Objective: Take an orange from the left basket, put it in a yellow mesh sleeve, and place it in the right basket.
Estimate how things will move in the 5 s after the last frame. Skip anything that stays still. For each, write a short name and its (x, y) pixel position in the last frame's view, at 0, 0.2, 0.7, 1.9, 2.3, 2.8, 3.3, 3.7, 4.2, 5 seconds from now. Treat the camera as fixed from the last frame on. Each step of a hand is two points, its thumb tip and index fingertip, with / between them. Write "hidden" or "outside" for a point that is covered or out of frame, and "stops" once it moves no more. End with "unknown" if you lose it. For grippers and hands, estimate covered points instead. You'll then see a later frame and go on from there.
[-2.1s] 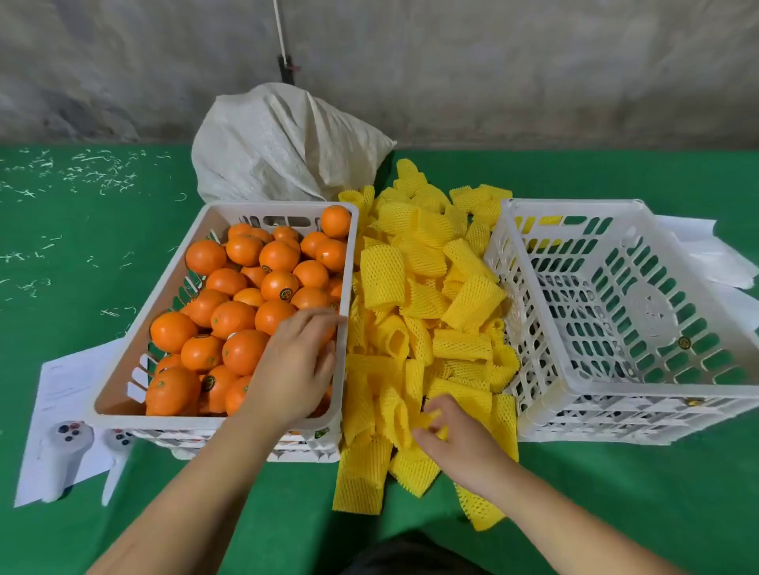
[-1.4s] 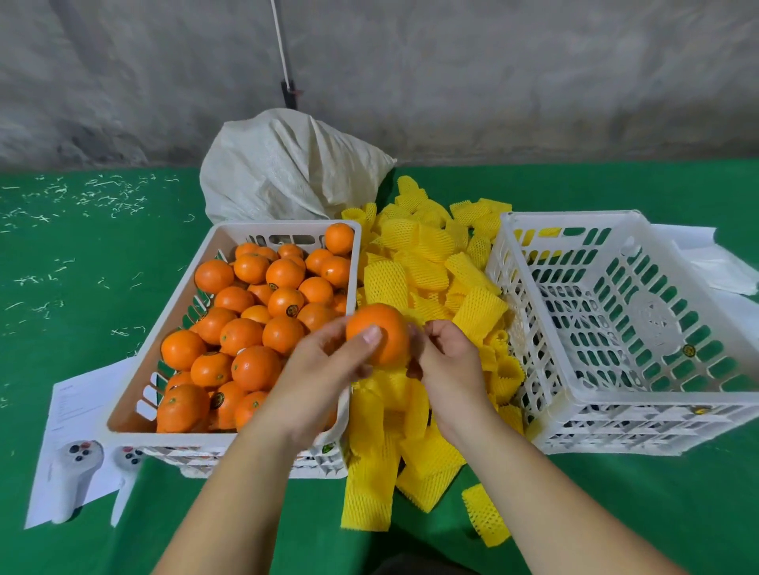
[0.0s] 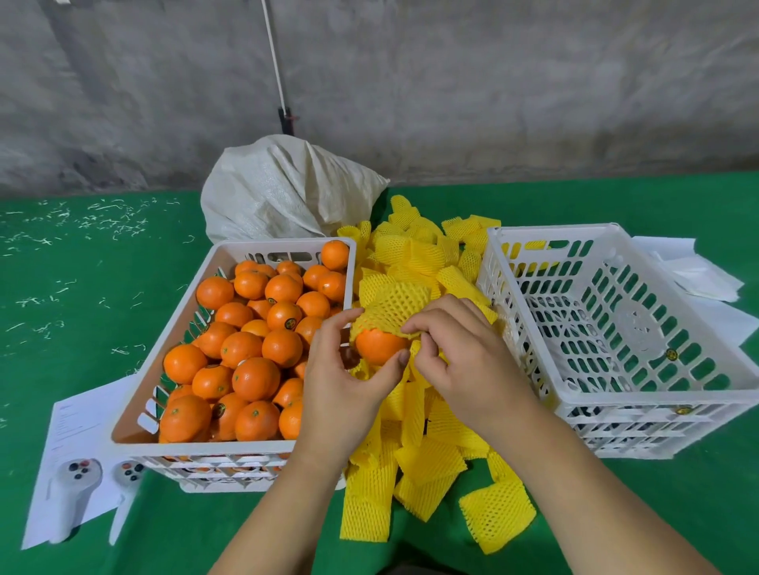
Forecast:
orange: (381, 340) (380, 332) (389, 326) (430, 333) (516, 296) (540, 320) stops
yellow mesh sleeve: (391, 308) (384, 305) (384, 308) (433, 327) (516, 293) (540, 316) stops
orange: hidden hidden hidden hidden hidden hidden hidden (320, 359) (398, 360) (409, 370)
yellow mesh sleeve: hidden hidden hidden hidden hidden hidden hidden (425, 348) (375, 330) (409, 315)
left hand: (406, 350)/(363, 308) (402, 344)/(362, 315) (408, 343)/(352, 316) (401, 359)/(399, 308) (453, 371)/(455, 354) (338, 348)/(335, 340) (332, 401)/(317, 392) (334, 346)/(320, 336) (379, 335)/(403, 342) (393, 342)/(411, 344)
right hand: (422, 334)/(410, 327) (411, 336)/(412, 304) (426, 336)/(426, 313) (421, 329)/(433, 291) (505, 283)/(526, 270) (452, 352)/(456, 328) (456, 351)/(458, 324) (456, 349)/(451, 343) (413, 337)/(409, 324) (412, 357)/(413, 343)

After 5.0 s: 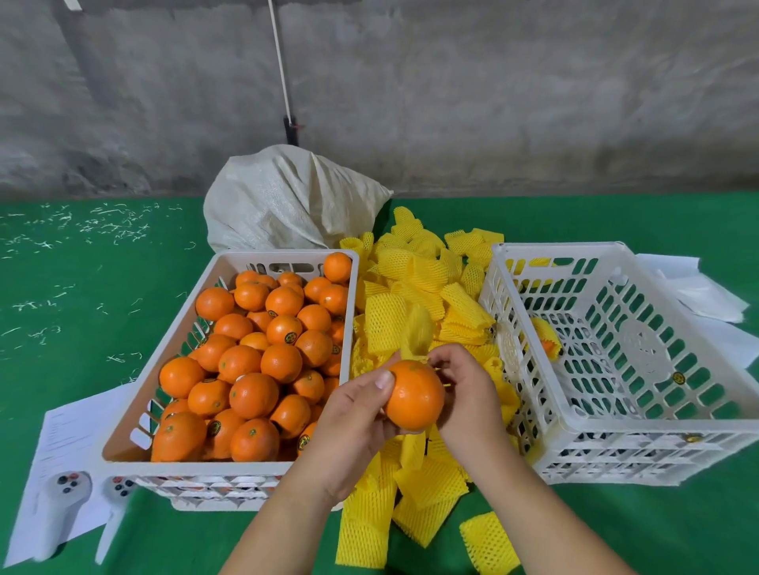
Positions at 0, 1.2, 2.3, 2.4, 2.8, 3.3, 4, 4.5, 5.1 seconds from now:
orange: (414, 395) (376, 375) (391, 365) (392, 364) (382, 355) (591, 316) hidden hidden hidden
yellow mesh sleeve: (414, 336) (379, 340) (391, 355) (392, 355) (382, 350) (591, 313) hidden hidden hidden
orange: hidden hidden hidden hidden hidden hidden hidden (310, 419) (389, 381)
yellow mesh sleeve: hidden hidden hidden hidden hidden (370, 401) (364, 417) (400, 398) (384, 341)
left hand: (398, 367)/(415, 366) (389, 394)/(361, 337) (403, 403)/(370, 344) (411, 402)/(372, 340) (404, 381)/(353, 327) (326, 410)/(334, 394) (322, 431)/(326, 417) (318, 440)/(326, 394) (389, 392)/(388, 369)
right hand: (415, 378)/(417, 365) (409, 362)/(395, 336) (446, 380)/(435, 366) (432, 391)/(429, 362) (432, 385)/(433, 336) (561, 307)/(607, 308) (360, 437)/(352, 430) (407, 386)/(412, 361) (412, 368)/(411, 346)

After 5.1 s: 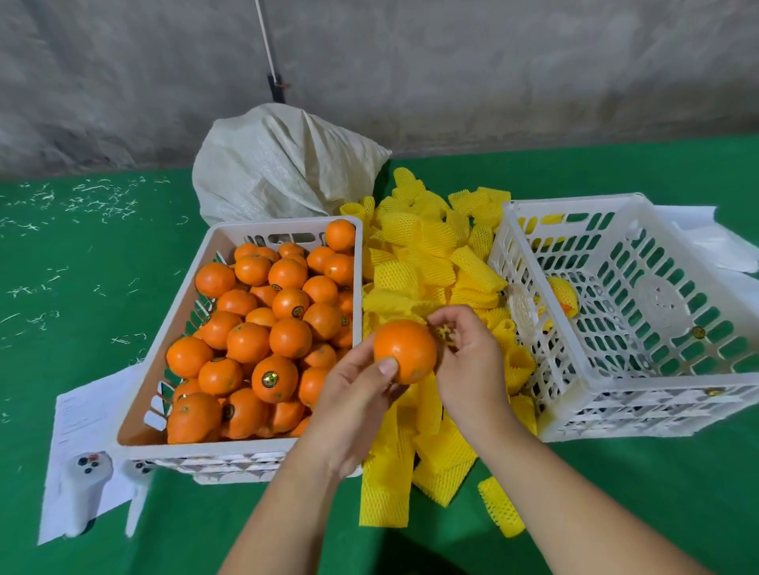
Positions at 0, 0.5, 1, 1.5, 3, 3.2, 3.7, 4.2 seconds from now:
orange: (404, 351) (411, 356) (414, 336) (401, 336) (566, 373) stops
yellow mesh sleeve: (397, 311) (413, 306) (420, 324) (404, 326) (570, 373) stops
orange: (315, 387) (315, 387) (315, 387) (315, 387) (313, 386) (325, 328) (417, 358) (406, 358)
yellow mesh sleeve: (395, 280) (395, 280) (395, 280) (395, 280) (395, 280) (410, 300) (423, 319) (417, 322)
left hand: (412, 366)/(405, 340) (408, 362)/(404, 336) (433, 360)/(403, 317) (439, 365)/(394, 320) (320, 393)/(318, 348) (344, 340)/(323, 305) (421, 358)/(413, 347) (411, 354)/(387, 331)
right hand: (430, 338)/(428, 315) (439, 336)/(430, 316) (459, 367)/(456, 337) (463, 354)/(461, 312) (409, 338)/(406, 301) (429, 309)/(429, 299) (435, 331)/(437, 323) (443, 358)/(431, 352)

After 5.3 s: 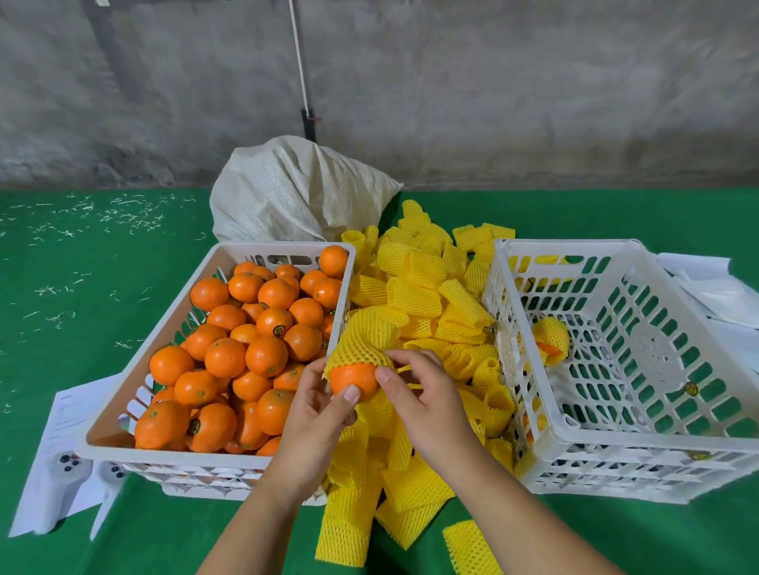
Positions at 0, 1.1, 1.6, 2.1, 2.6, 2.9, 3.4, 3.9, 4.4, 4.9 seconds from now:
orange: (355, 373) (363, 367) (397, 374) (567, 325) (617, 422) stops
yellow mesh sleeve: (362, 341) (364, 361) (397, 370) (569, 322) (618, 418) stops
orange: hidden hidden hidden hidden hidden (278, 406) (350, 384) (334, 387) (342, 384) (345, 395)
yellow mesh sleeve: hidden hidden hidden (380, 377) (380, 377) (376, 367) (378, 347) (366, 361) (368, 336) (362, 348)
left hand: (358, 384)/(346, 356) (370, 400)/(340, 360) (389, 412)/(368, 353) (315, 382)/(322, 357) (297, 412)/(308, 380) (293, 408)/(297, 373) (335, 346)/(366, 354) (317, 351)/(342, 350) (363, 393)/(346, 344) (377, 404)/(343, 361)
right hand: (379, 367)/(381, 351) (382, 403)/(383, 391) (385, 383)/(412, 342) (524, 322)/(595, 309) (379, 413)/(372, 399) (381, 378)/(380, 365) (383, 358)/(384, 355) (381, 370)/(380, 352) (379, 364)/(374, 358) (369, 384)/(364, 358)

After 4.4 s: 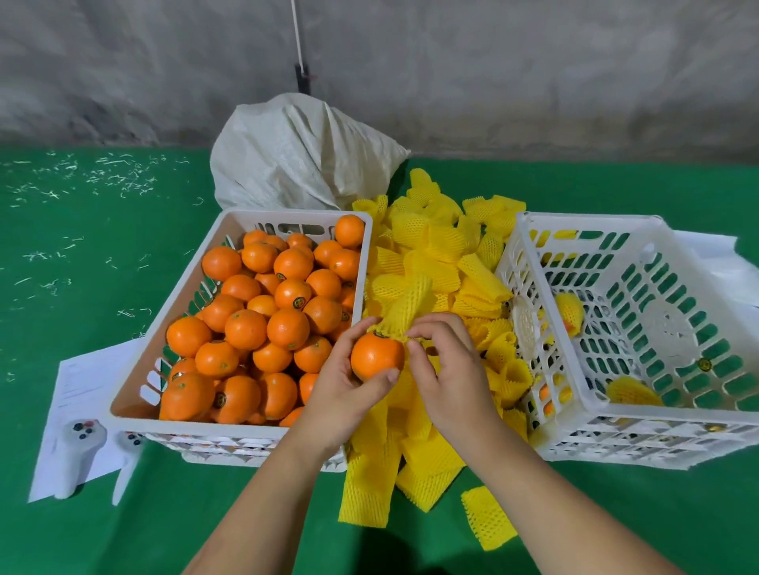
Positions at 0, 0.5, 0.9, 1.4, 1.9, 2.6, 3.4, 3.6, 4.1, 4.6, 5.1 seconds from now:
orange: (377, 358) (379, 382) (351, 392) (348, 361) (365, 356) (360, 362) (369, 360) (372, 360) (375, 362) (369, 360) (379, 367)
yellow mesh sleeve: (402, 311) (397, 325) (382, 330) (369, 311) (380, 313) (381, 323) (377, 336) (378, 331) (379, 343) (373, 350) (381, 362)
left hand: (401, 367)/(379, 318) (415, 379)/(378, 336) (396, 373)/(373, 334) (400, 366)/(363, 315) (378, 357)/(375, 326) (393, 366)/(370, 318) (391, 377)/(367, 313) (396, 371)/(370, 321) (396, 374)/(364, 318) (396, 372)/(357, 322) (406, 388)/(369, 326)
right hand: (415, 339)/(410, 333) (406, 359)/(400, 332) (394, 367)/(389, 352) (385, 348)/(381, 329) (410, 341)/(404, 321) (408, 362)/(400, 336) (404, 373)/(408, 341) (422, 357)/(413, 332) (399, 380)/(410, 331) (391, 376)/(411, 327) (394, 381)/(428, 320)

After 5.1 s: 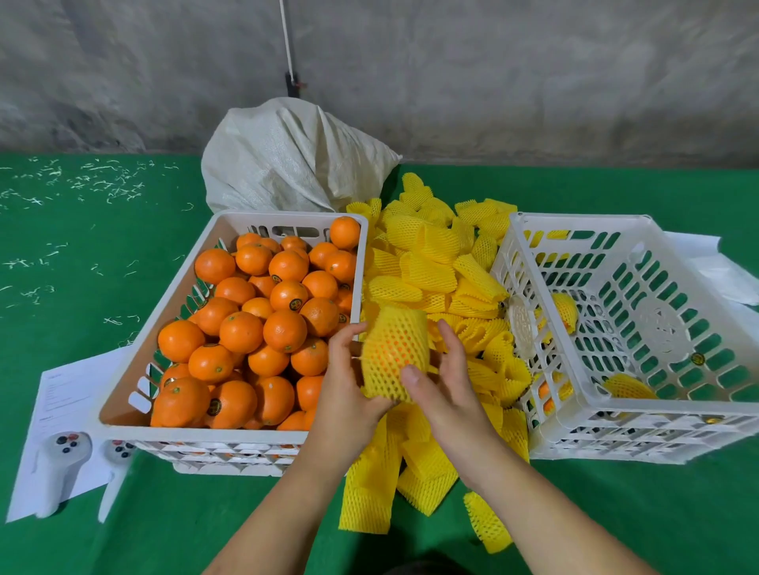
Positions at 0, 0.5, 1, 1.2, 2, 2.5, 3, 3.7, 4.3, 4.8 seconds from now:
orange: (395, 354) (458, 351) (613, 314) (580, 291) stops
yellow mesh sleeve: (395, 351) (462, 350) (618, 310) (577, 288) stops
orange: hidden hidden hidden hidden (395, 350) (394, 383) (387, 355) (392, 363) (385, 351) (395, 340)
yellow mesh sleeve: hidden hidden (424, 348) (424, 348) (431, 343) (418, 341) (421, 323) (407, 317) (387, 326) (392, 319)
left hand: (408, 387)/(370, 325) (409, 388)/(413, 364) (344, 392)/(345, 359) (331, 392)/(326, 388) (368, 333)/(388, 331) (390, 351)/(411, 359) (364, 332)/(389, 331) (371, 336)/(388, 332) (396, 360)/(384, 320) (408, 359)/(394, 328)
right hand: (398, 378)/(430, 317) (445, 345)/(440, 330) (557, 321)/(614, 289) (526, 345)/(543, 298) (432, 332)/(439, 309) (427, 335)/(429, 336) (433, 342)/(434, 328) (409, 348)/(401, 329) (385, 369)/(373, 341) (429, 342)/(426, 315)

